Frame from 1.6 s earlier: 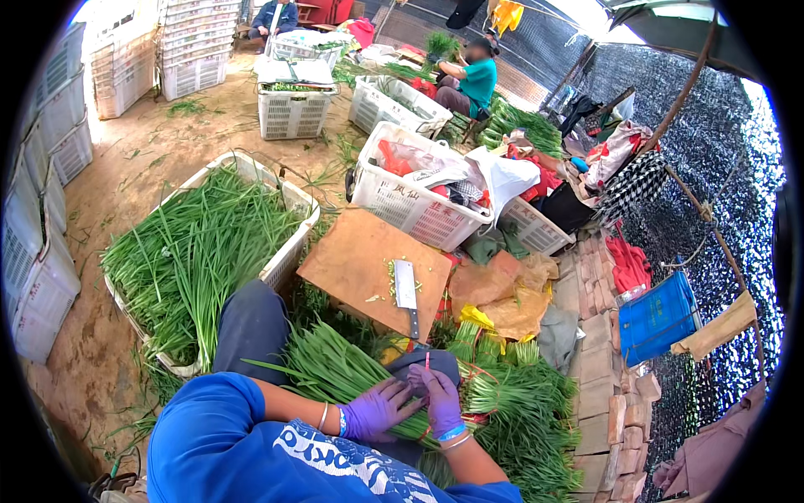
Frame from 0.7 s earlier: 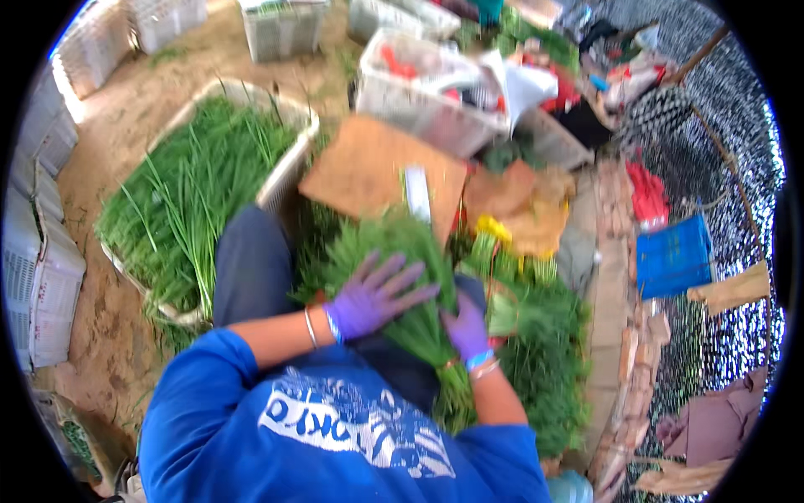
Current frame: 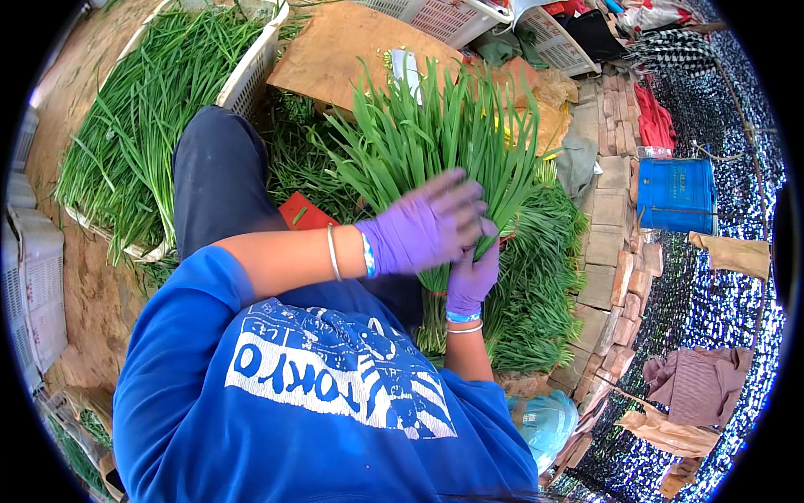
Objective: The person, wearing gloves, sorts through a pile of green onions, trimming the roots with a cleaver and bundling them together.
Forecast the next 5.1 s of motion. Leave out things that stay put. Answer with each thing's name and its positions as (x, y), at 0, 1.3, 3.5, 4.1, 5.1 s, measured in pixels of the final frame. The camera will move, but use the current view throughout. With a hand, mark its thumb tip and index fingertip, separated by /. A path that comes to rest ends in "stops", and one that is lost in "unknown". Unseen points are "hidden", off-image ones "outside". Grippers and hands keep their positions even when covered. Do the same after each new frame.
green onion bundle tied with red string: (440, 182) (438, 215) (361, 214) (451, 273) (425, 423)
left hand: (464, 251)/(489, 221) (434, 176)/(429, 170) (309, 179)/(312, 171) (232, 51)/(253, 48) (294, 47)/(311, 45)
right hand: (468, 235)/(489, 222) (459, 238)/(481, 226) (367, 226)/(430, 195) (442, 312)/(459, 282) (433, 413)/(424, 419)

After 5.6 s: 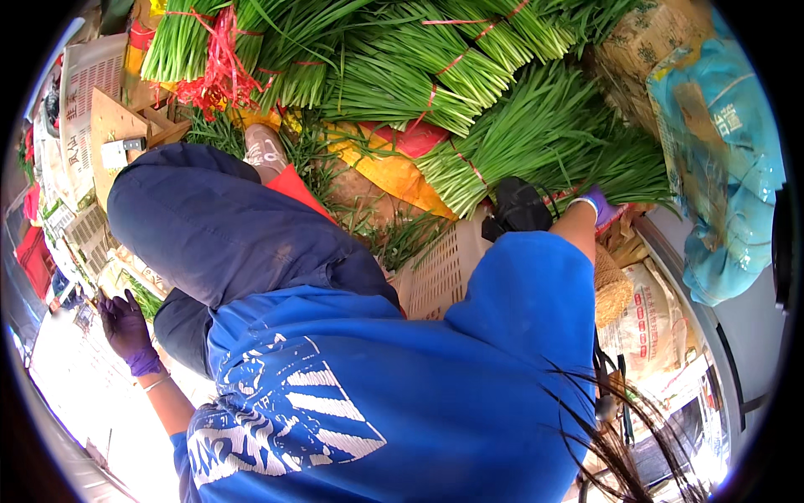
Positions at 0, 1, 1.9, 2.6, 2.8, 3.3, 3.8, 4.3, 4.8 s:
loose bunch of green onions: hidden hidden hidden hidden hidden hidden hidden (197, 335) (191, 316)
left hand: (105, 311)/(102, 289) (162, 290)/(164, 287) unknown
right hand: (606, 185)/(617, 193) outside unknown

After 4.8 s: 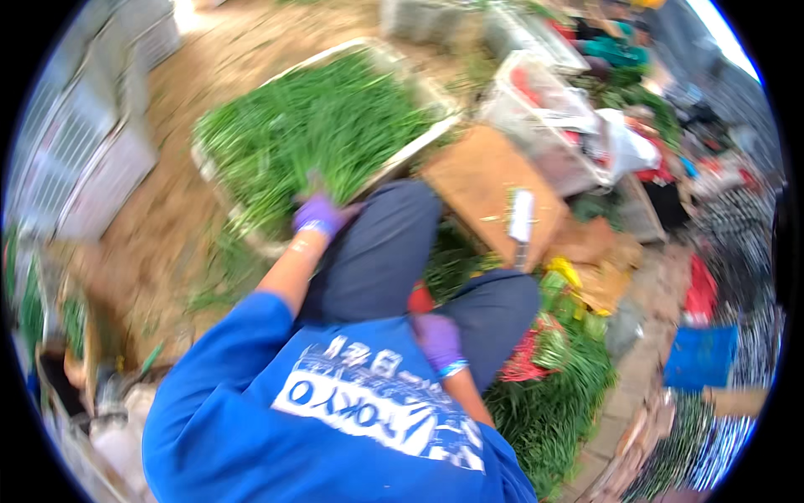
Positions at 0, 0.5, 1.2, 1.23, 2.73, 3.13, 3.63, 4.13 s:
loose bunch of green onions: (324, 163) (303, 166) (471, 76) (504, 103) (536, 162) (552, 169) (557, 213) (541, 211)
left hand: (360, 206)/(312, 168) (320, 214)/(297, 172) (425, 182)/(431, 140) (444, 195)/(455, 156) (523, 181)/(540, 127) (546, 187)/(559, 142) (563, 213)/(564, 207) (425, 199)/(481, 228)
right hand: (414, 322)/(417, 317) (398, 317)/(403, 314) (490, 235)/(467, 201) (499, 227)/(472, 191) (515, 179)/(519, 160) (502, 158)/(521, 147) (608, 142)/(600, 137) (643, 156)/(628, 153)

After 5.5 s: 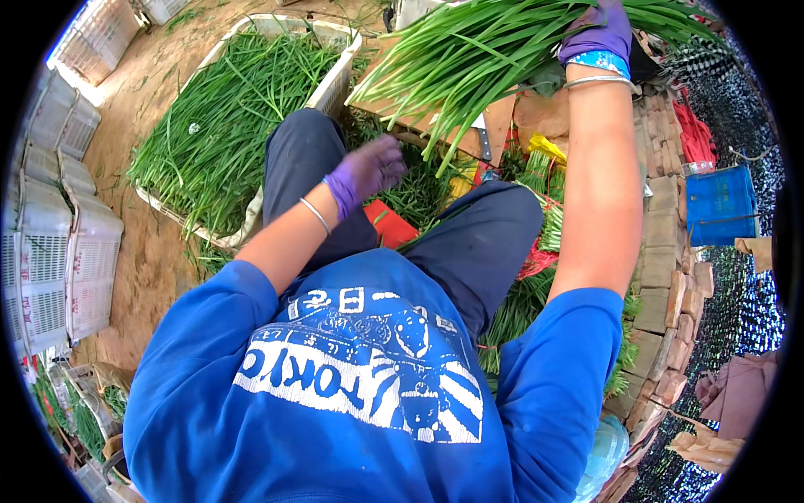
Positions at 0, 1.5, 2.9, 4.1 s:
loose bunch of green onions: (509, 40) (343, 63) (301, 110) (296, 121)
left hand: (391, 141)/(397, 141) (356, 41)/(346, 15) (265, 72)/(277, 42) (273, 91)/(289, 45)
right hand: outside (511, 121)/(539, 82) (497, 241)/(481, 247) (414, 212)/(417, 176)

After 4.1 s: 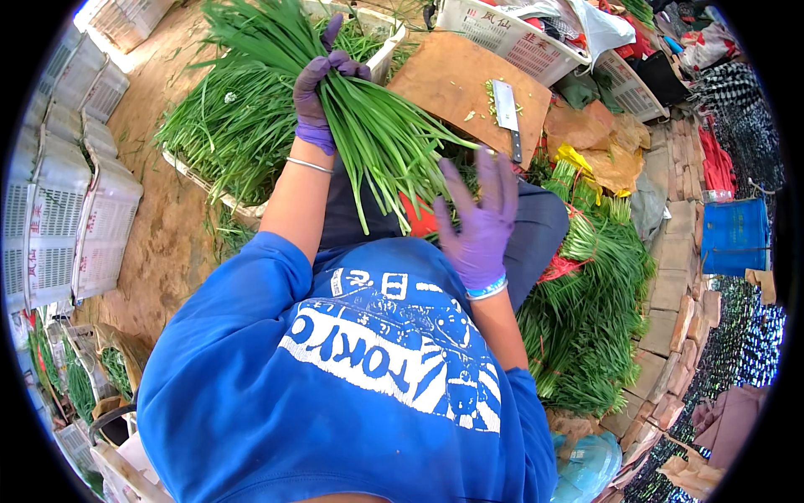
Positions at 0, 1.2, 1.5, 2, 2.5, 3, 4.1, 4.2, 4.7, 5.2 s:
loose bunch of green onions: (342, 98) (335, 102) (355, 89) (352, 89) (342, 100) (341, 104) (433, 97) (447, 113) (489, 148) (505, 148)
left hand: (323, 65)/(342, 24) (294, 63)/(315, 26) (297, 48)/(331, 24) (301, 49)/(328, 25) (287, 58)/(320, 29) (310, 77)/(369, 26) (371, 35)/(430, 33) (348, 27)/(436, 16) (309, 24)/(341, 13) (350, 47)/(352, 32)
right hand: (450, 200)/(458, 165) (510, 236)/(517, 216) (548, 199)/(569, 182) (453, 198)/(498, 159) (464, 226)/(459, 210) (455, 224)/(518, 121) (474, 202)/(504, 174) (515, 204)/(541, 180) (558, 236)/(602, 217) (579, 215)/(609, 197)

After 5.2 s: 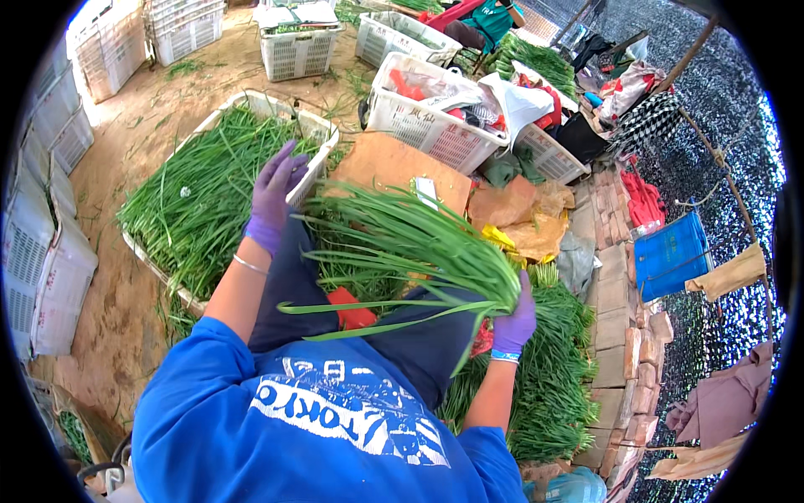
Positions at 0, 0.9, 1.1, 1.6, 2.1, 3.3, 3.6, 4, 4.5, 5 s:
loose bunch of green onions: (427, 245) (365, 144) (340, 121) (349, 131) (351, 132) (371, 139) (380, 184) (387, 184) (384, 190) (384, 190)
steel cleaver with black handle: (427, 194) (427, 194) (431, 209) (431, 218) (451, 191) (429, 215) (441, 218) stops
left hand: (291, 161)/(294, 143) (374, 160)/(380, 148) (349, 127)/(358, 115) (349, 128)/(363, 123) (351, 130)/(367, 126) (380, 184)/(377, 173) (371, 224)/(353, 203) (387, 230)/(361, 193) (349, 244)/(328, 194) (184, 268)/(162, 261)
right hand: (501, 294)/(527, 272) (365, 213)/(387, 166) (427, 238)/(443, 218) (440, 247)/(448, 236) (454, 214)/(457, 214) (432, 255)/(430, 260) (430, 236)/(421, 236) (418, 267)/(428, 267) (461, 267)/(467, 260) (420, 238)/(415, 230)

